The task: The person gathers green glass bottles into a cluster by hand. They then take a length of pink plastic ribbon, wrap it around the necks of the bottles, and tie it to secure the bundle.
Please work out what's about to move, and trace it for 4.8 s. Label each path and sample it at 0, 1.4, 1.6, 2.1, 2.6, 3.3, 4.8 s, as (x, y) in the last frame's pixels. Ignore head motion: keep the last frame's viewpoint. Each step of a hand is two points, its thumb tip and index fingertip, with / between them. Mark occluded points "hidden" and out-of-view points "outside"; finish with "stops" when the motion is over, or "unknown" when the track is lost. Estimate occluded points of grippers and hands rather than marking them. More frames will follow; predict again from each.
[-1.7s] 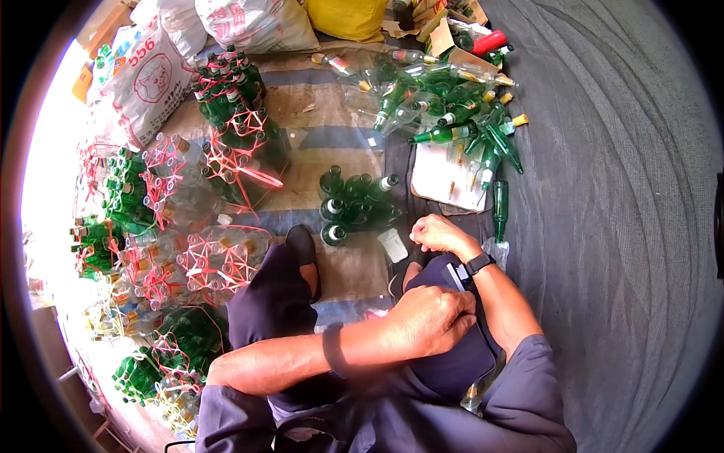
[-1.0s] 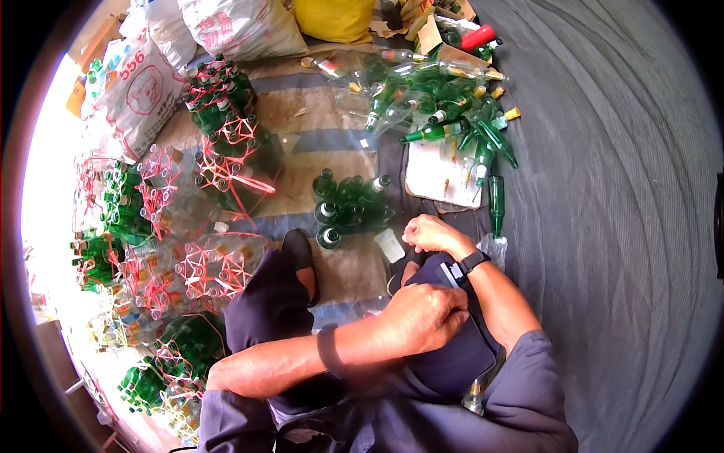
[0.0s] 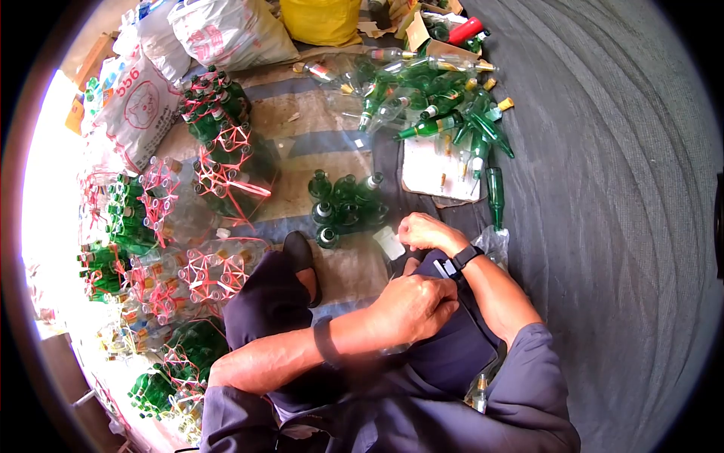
plain green glass bottle: hidden hidden hidden (439, 83) (439, 83) (448, 84) (428, 112)
left hand: (449, 303)/(445, 299) (452, 337)/(454, 330) (448, 321)/(444, 313) (437, 241)/(436, 239) (432, 193)/(434, 193) (434, 197)/(436, 197) (452, 256)/(446, 252)
right hand: (401, 235)/(404, 236) (412, 174)/(412, 179) (413, 141)/(411, 143) (424, 108)/(421, 112) (429, 89)/(429, 94) (446, 90)/(444, 93) (458, 119)/(459, 129)

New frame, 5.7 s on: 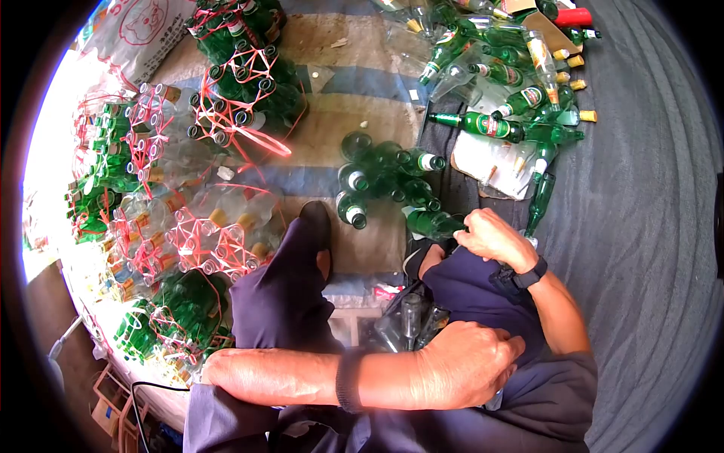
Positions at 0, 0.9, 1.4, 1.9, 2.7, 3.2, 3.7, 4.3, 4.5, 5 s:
plain green glass bottle: (436, 224) (395, 215) stops
green beer bottle with green neck label: (483, 126) (483, 126) (483, 126) (488, 131) (487, 147) (496, 162) (473, 202) (428, 222) (424, 221) (419, 222)
left hand: (507, 365)/(505, 352) (509, 359)/(506, 349) (511, 358)/(507, 348) (521, 335)/(515, 326) (522, 315)/(514, 309) (507, 349)/(508, 334) (490, 393)/(488, 380) (489, 387)/(486, 374) (487, 385)/(484, 374) (483, 384)/(480, 372)
right hand: (463, 231)/(481, 241) (402, 229)/(419, 237) (443, 213)/(452, 222) (459, 123)/(457, 114) (458, 133)/(460, 127) (492, 156)/(498, 152) (477, 205)/(487, 197) (432, 234)/(436, 218) (425, 232)/(430, 217) (415, 229)/(426, 207)

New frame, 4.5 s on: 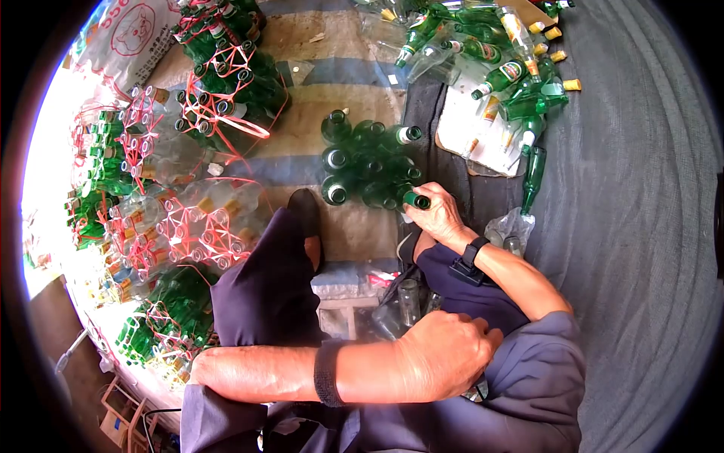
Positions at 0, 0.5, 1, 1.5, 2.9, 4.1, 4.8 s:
green beer bottle with white neck label: (501, 77) (501, 77) (501, 77) (501, 77) (506, 91) (489, 213) (493, 222)
left hand: (482, 357)/(477, 343) (478, 357)/(473, 343) (475, 364)/(472, 348) (478, 362)/(472, 350) (466, 363)/(463, 348) (461, 355)/(458, 341) (453, 354)/(455, 342)
right hand: (409, 205)/(414, 190) (399, 205)/(409, 182) (424, 197)/(429, 176) (480, 125)/(477, 127) (513, 107)/(507, 112) (510, 218)/(513, 227) (513, 229)/(519, 233)

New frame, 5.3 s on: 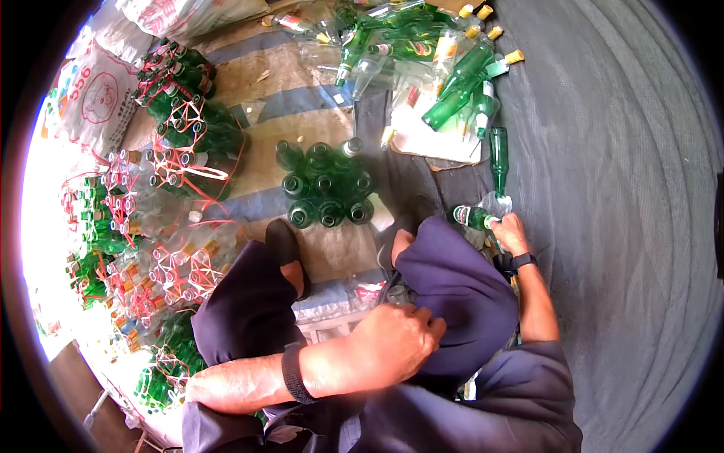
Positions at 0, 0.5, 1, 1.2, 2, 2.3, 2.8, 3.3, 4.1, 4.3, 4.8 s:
left hand: (427, 346)/(420, 332) (427, 341)/(417, 330) (414, 322)/(411, 301) (395, 271)/(388, 245) (253, 159)/(262, 161) (256, 186)/(265, 189) (273, 185)/(286, 185) (276, 181)/(294, 181) (275, 167)/(290, 172) (274, 169)/(288, 175) (265, 164)/(278, 166)
right hand: (494, 217)/(502, 227) (491, 220)/(503, 212) (494, 225)/(517, 210) (515, 220)/(533, 209) (398, 177)/(393, 186) (377, 195)/(378, 202) (371, 191)/(363, 197) (366, 188)/(359, 186) (371, 161)/(355, 171) (364, 163)/(349, 177) (366, 159)/(357, 167)

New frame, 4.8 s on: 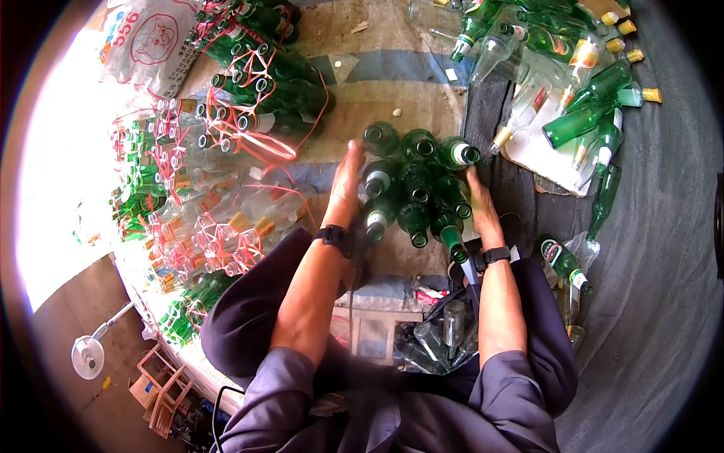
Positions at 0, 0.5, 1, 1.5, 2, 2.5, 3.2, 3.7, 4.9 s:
tangled pink plastic ribbon: hidden hidden hidden hidden hidden hidden (291, 312) (291, 297) (197, 426)
left hand: (348, 140)/(364, 141) (357, 137)/(374, 137) (359, 138)/(379, 137) (324, 153)/(344, 150) (222, 168)/(271, 138) (124, 450)/(112, 412) (308, 351)/(310, 345) (301, 309)/(298, 307) (141, 390)/(140, 388)
right hand: (474, 166)/(459, 167) (477, 142)/(456, 146) (478, 145)/(454, 150) (516, 155)/(500, 158) (568, 172)/(542, 151) (625, 380)/(638, 297) (543, 324)/(552, 282) (528, 303)/(538, 266) (501, 401)/(514, 335)

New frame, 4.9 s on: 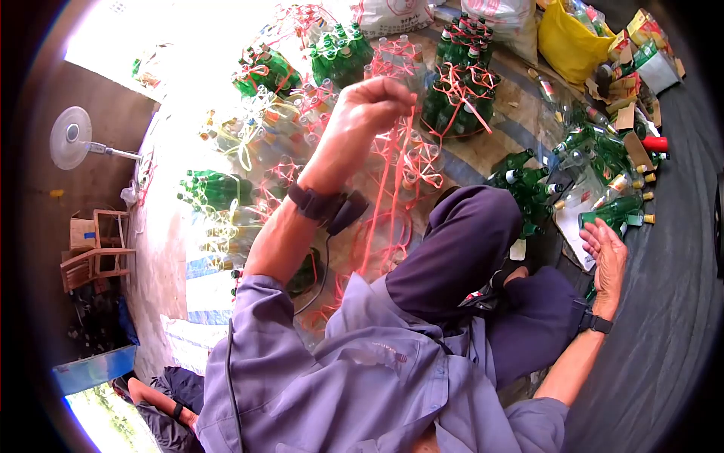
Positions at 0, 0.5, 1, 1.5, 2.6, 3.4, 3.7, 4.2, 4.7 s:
tangled pink plastic ribbon: (387, 187) (436, 179) (437, 215) (435, 203) (470, 213) (428, 193) (394, 225) (374, 233) (388, 238)
left hand: (400, 103)/(411, 100) (514, 56)/(527, 59) (455, 199)/(463, 187) (366, 238)/(365, 247) (341, 245)/(341, 252) (331, 136)/(344, 160) (345, 118)/(361, 145) (370, 97)/(383, 125) (381, 187)/(379, 170)
right hand: (602, 223)/(595, 218) (422, 207)/(432, 171) (533, 135)/(506, 130) (583, 140)/(566, 130) (582, 178)/(565, 179) (607, 180)/(594, 174) (595, 177)/(584, 171) (492, 173)/(478, 165) (409, 182)/(399, 196)

